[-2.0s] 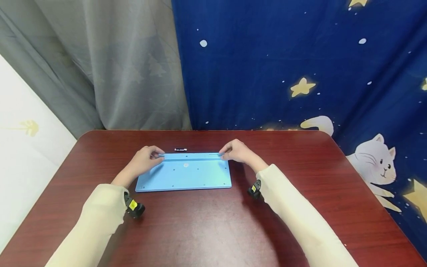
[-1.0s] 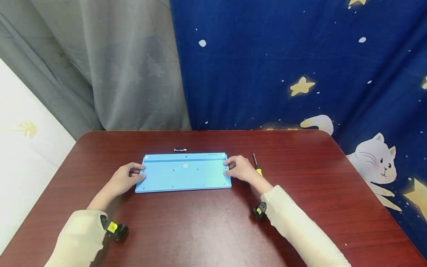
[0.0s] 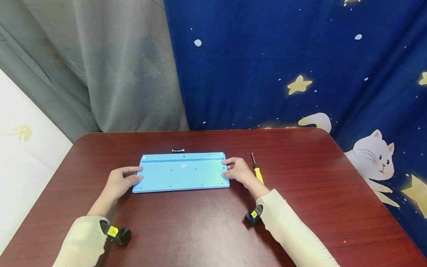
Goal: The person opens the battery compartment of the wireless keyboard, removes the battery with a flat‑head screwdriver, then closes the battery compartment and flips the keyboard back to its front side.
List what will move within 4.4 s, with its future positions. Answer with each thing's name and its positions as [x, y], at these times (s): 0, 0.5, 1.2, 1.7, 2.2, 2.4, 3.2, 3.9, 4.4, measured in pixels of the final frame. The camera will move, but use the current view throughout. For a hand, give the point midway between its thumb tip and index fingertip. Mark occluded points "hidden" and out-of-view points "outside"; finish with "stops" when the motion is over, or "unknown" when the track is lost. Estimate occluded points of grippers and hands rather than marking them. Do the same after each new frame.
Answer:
light blue wireless keyboard: [183, 171] [183, 171] [181, 169] [181, 166] [181, 164] [181, 164] [178, 161] [176, 158] [179, 160]
left hand: [138, 172] [137, 171] [135, 169] [133, 165] [131, 163] [130, 161] [125, 157] [122, 155] [128, 156]
right hand: [218, 170] [219, 170] [219, 167] [220, 165] [221, 164] [222, 164] [220, 163] [212, 165] [196, 175]

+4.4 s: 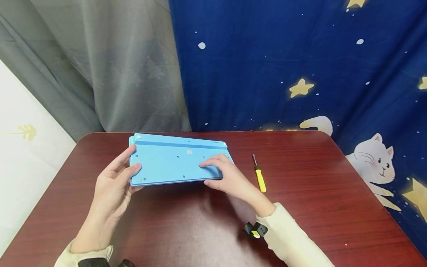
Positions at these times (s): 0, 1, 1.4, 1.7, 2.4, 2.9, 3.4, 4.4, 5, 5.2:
light blue wireless keyboard: [183, 159] [187, 156] [186, 155] [186, 153] [191, 141] [201, 135] [212, 131] [224, 125] [226, 128] [224, 131]
left hand: [133, 155] [141, 151] [142, 148] [145, 141] [157, 123] [175, 134] [185, 149] [183, 162] [180, 162] [176, 163]
right hand: [198, 175] [195, 168] [197, 166] [199, 165] [208, 156] [210, 151] [214, 146] [224, 140] [227, 140] [227, 144]

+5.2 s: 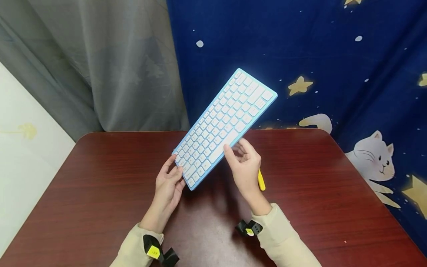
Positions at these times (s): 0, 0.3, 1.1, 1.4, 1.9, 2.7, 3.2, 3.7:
light blue wireless keyboard: [222, 129] [218, 133] [207, 145] [203, 152] [200, 165] [195, 178] [192, 176] [192, 172]
left hand: [175, 161] [170, 163] [154, 164] [147, 167] [142, 169] [145, 171] [145, 166] [146, 164]
right hand: [224, 141] [228, 140] [256, 132] [260, 133] [249, 139] [234, 167] [231, 168] [229, 165]

